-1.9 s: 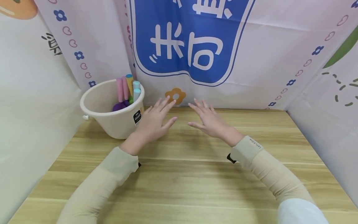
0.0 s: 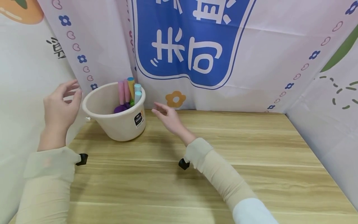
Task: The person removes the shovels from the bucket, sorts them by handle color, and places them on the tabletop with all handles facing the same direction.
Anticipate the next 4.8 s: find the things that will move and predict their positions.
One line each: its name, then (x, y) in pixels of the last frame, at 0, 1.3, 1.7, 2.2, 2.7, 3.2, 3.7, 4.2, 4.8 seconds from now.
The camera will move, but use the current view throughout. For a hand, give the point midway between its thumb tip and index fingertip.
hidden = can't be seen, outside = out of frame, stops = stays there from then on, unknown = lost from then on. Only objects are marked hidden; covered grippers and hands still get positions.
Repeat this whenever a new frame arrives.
white plastic bucket: (117, 113) (117, 112) (117, 112) (118, 113) (119, 114) (122, 115) (127, 116) (133, 117) (138, 117)
left hand: (74, 84) (78, 99) (79, 100) (80, 101) (82, 102) (86, 102) (91, 102) (96, 103) (102, 104)
right hand: (148, 106) (137, 102) (138, 102) (139, 102) (141, 103) (143, 104) (148, 105) (153, 107) (159, 108)

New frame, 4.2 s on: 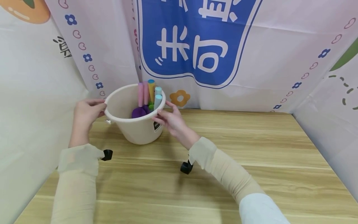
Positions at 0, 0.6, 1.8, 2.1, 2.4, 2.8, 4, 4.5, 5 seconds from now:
white plastic bucket: (137, 116) (142, 116) (152, 118) (153, 118) (156, 119) (159, 119) (166, 121) (171, 121) (174, 122)
left hand: (101, 102) (107, 103) (116, 105) (118, 105) (121, 106) (124, 107) (131, 108) (136, 109) (139, 110)
right hand: (158, 106) (163, 107) (174, 109) (176, 109) (179, 110) (182, 111) (190, 113) (195, 113) (199, 114)

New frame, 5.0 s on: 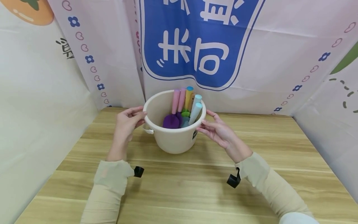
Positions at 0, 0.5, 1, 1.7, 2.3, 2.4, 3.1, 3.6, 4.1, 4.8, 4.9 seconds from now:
left hand: (140, 111) (143, 111) (144, 112) (143, 110) (149, 106) (151, 107) (153, 106) unknown
right hand: (200, 116) (203, 117) (204, 117) (209, 116) (210, 111) (207, 110) (196, 110) (194, 109) (191, 111) (185, 112) (186, 112)

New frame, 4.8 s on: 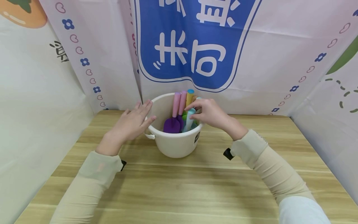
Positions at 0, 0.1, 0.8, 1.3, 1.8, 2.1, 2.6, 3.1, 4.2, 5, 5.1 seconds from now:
light blue pointed trowel: (189, 124) (189, 123) (193, 119) (195, 113) (201, 107) (208, 105) (222, 99) (237, 99) (245, 108) (238, 118) (238, 119)
right hand: (183, 114) (183, 114) (191, 106) (201, 99) (216, 92) (226, 89) (244, 84) (263, 86) (267, 102) (255, 111) (254, 112)

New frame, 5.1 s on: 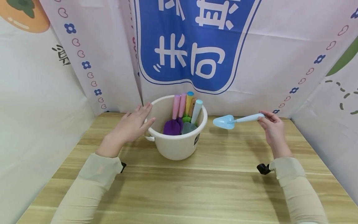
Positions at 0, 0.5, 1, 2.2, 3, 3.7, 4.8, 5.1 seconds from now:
light blue pointed trowel: (238, 121) (235, 124) (232, 125) (230, 127) (230, 128) stops
right hand: (254, 113) (250, 117) (246, 119) (244, 122) (244, 124) (250, 119) (237, 101) (229, 99)

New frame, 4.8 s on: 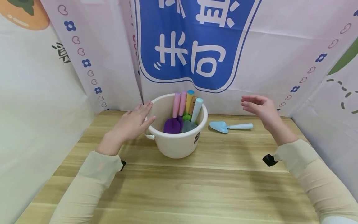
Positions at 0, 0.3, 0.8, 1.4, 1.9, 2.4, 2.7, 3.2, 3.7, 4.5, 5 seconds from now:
light blue rounded shovel: (194, 118) (194, 118) (194, 118) (194, 118) (193, 118) (192, 120) (192, 121) (192, 121) (194, 118) (201, 107) (204, 103)
right hand: (237, 100) (229, 97) (214, 97) (198, 102) (193, 102) (189, 104) (188, 105) (188, 106) (191, 100) (206, 89) (216, 83)

